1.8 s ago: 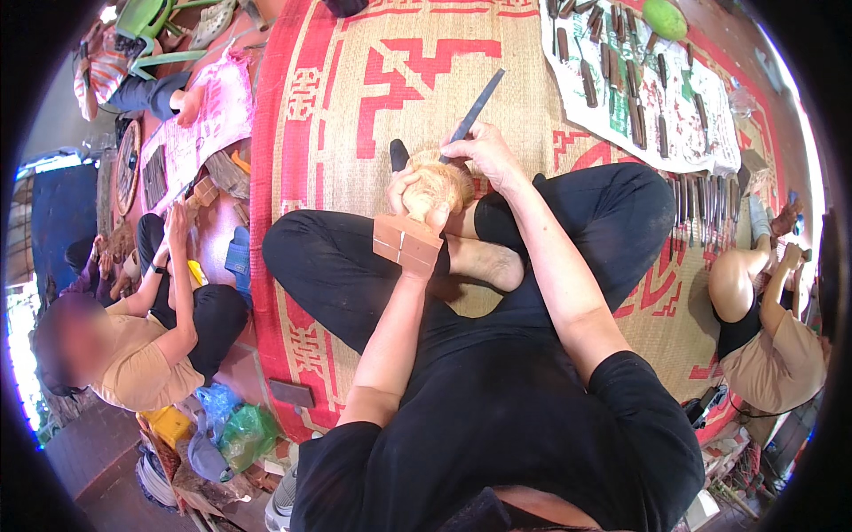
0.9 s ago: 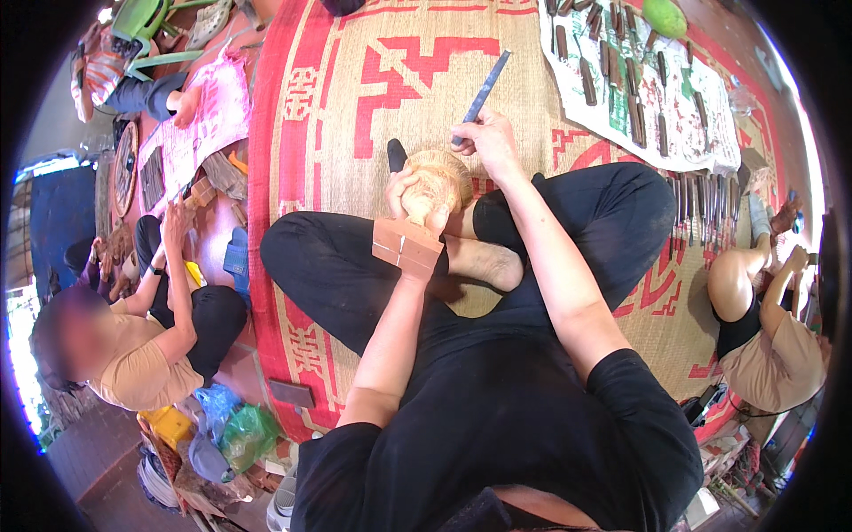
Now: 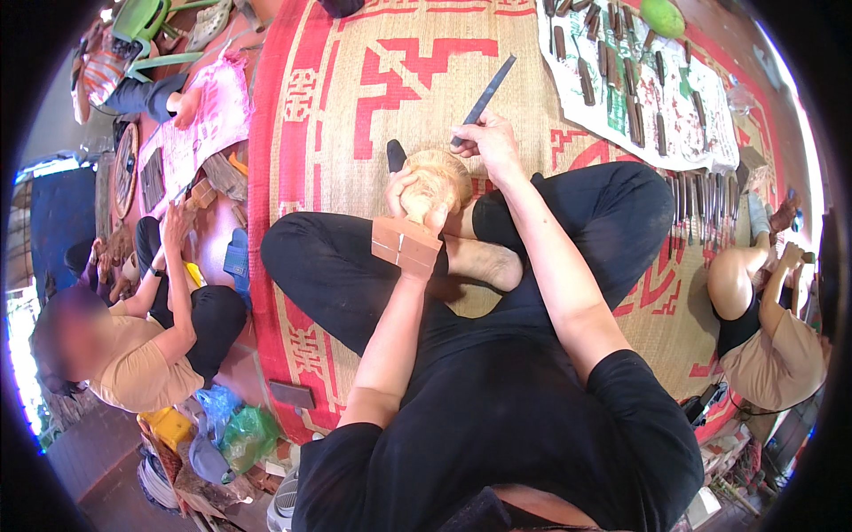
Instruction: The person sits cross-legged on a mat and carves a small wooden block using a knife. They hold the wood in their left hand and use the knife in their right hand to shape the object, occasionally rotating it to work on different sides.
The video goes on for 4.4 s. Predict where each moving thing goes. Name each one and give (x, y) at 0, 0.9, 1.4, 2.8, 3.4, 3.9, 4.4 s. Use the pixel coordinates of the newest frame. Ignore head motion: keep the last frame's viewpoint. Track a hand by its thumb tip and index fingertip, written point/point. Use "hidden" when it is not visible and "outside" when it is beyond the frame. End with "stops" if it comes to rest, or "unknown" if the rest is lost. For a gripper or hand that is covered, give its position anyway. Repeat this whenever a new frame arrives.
carved wooden piece with square base: (421, 207) (418, 205) (419, 205) (392, 199) stops
long dark carving knife: (485, 98) (497, 112) (495, 123) (482, 130) (484, 125) (497, 131) (489, 134)
left hand: (446, 204)/(414, 177) (440, 202)/(410, 176) (438, 201)/(409, 176) (393, 193)/(380, 176) stops
right hand: (454, 130)/(455, 127) (462, 135)/(464, 135) (459, 144)/(460, 140) (447, 146)/(449, 144) (446, 139)/(448, 139) (460, 139)/(460, 140) (455, 147)/(456, 147)

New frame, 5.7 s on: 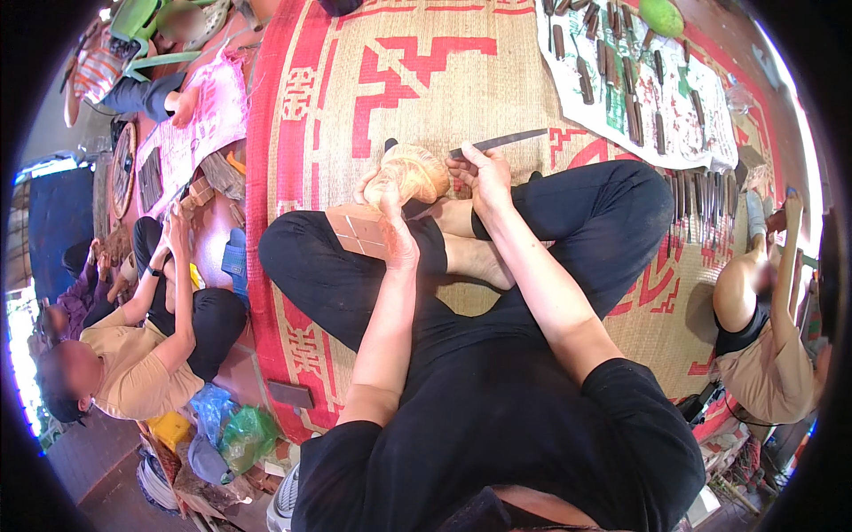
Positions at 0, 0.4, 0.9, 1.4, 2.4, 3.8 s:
carved wooden piece with square base: (387, 198) (387, 198) (391, 200) (395, 200) (402, 202) (416, 206)
long dark carving knife: (498, 141) (496, 136) (476, 130) (474, 120) (473, 113) (454, 110)
left hand: (388, 187)/(377, 172) (390, 187)/(377, 172) (395, 186)/(380, 171) (405, 189)/(387, 173) (417, 193)/(394, 172) (445, 198)/(414, 177)
right hand: (461, 146)/(462, 147) (460, 142)/(461, 145) (443, 146)/(442, 145) (442, 137)/(444, 139) (443, 136)/(443, 133) (433, 139)/(434, 137)

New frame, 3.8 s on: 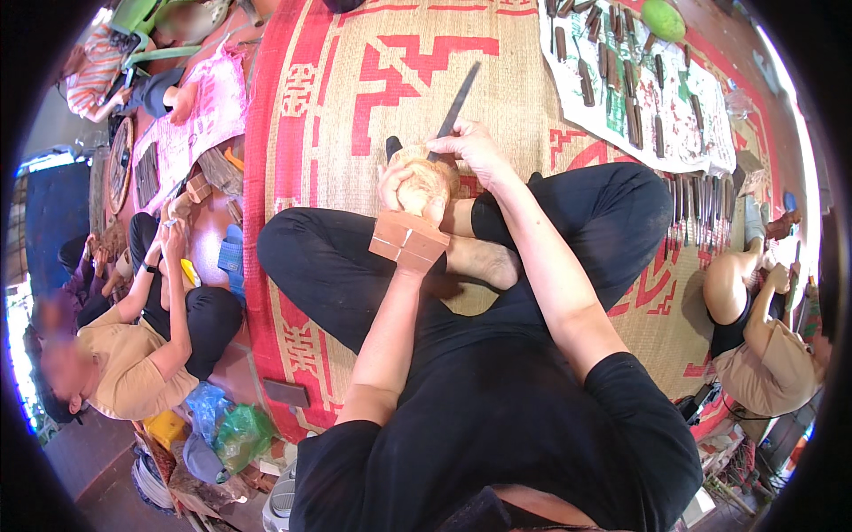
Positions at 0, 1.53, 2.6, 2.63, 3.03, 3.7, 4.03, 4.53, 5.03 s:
long dark carving knife: (455, 109) (477, 108) (481, 119) (480, 119) (489, 109) (492, 94) (468, 103) (473, 98) (482, 84)
left hand: (445, 197)/(416, 176) (451, 201)/(413, 164) (447, 205)/(422, 177) (447, 205)/(421, 177) (450, 205)/(423, 176) (453, 205)/(429, 176) stops
right hand: (434, 138)/(435, 136) (449, 120)/(451, 116) (450, 149)/(451, 140) (449, 150)/(450, 141) (457, 134)/(458, 130) (455, 119)/(459, 118) (443, 136)/(446, 132) (447, 128)/(447, 122) (449, 118)/(452, 112)

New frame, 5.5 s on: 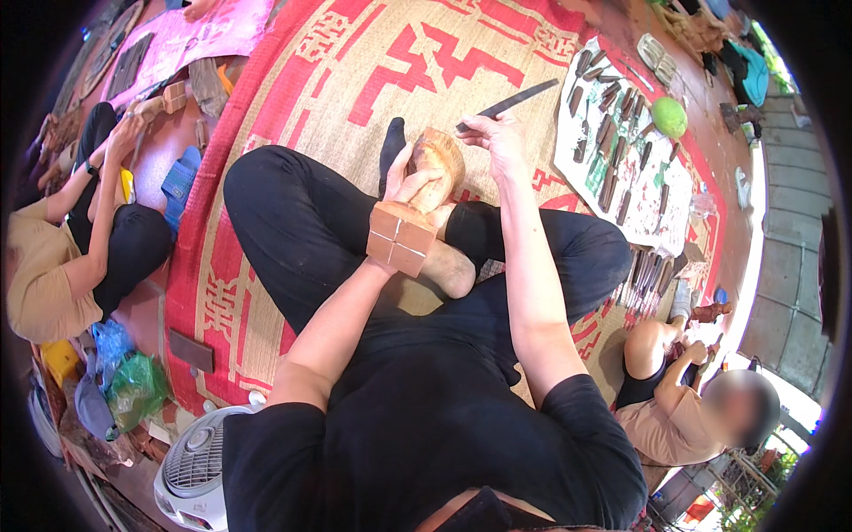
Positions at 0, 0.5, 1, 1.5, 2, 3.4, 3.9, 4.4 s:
long dark carving knife: (506, 104) (501, 103) (491, 99) (472, 103) stops
left hand: (452, 208)/(443, 171) (455, 210)/(444, 171) (453, 212)/(451, 182) stops
right hand: (465, 119)/(466, 116) (461, 119)/(462, 117) (455, 120)/(456, 114) (443, 130)/(446, 127) (441, 130)/(447, 129) (446, 131)/(454, 129) (447, 123)/(450, 122) (451, 122)/(456, 123)

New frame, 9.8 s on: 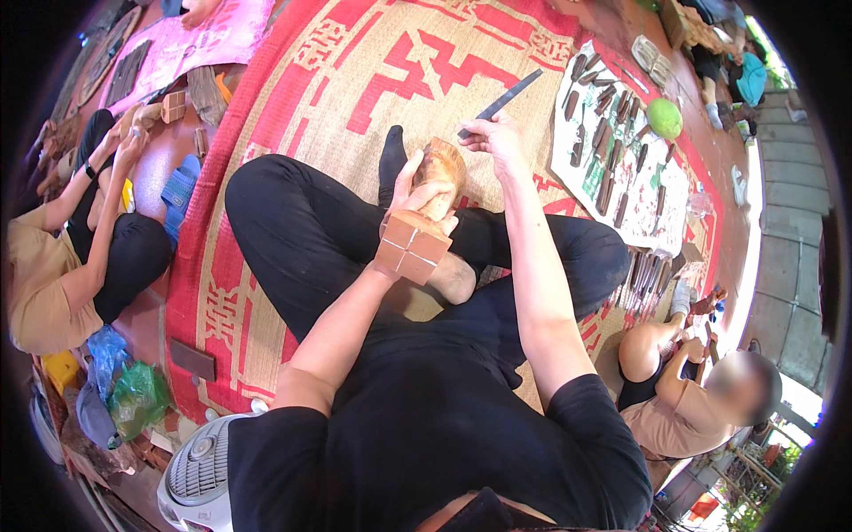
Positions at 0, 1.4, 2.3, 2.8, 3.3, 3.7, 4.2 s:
long dark carving knife: (501, 102) (483, 106) (491, 107) (497, 106) (494, 102) (497, 102) (502, 101)

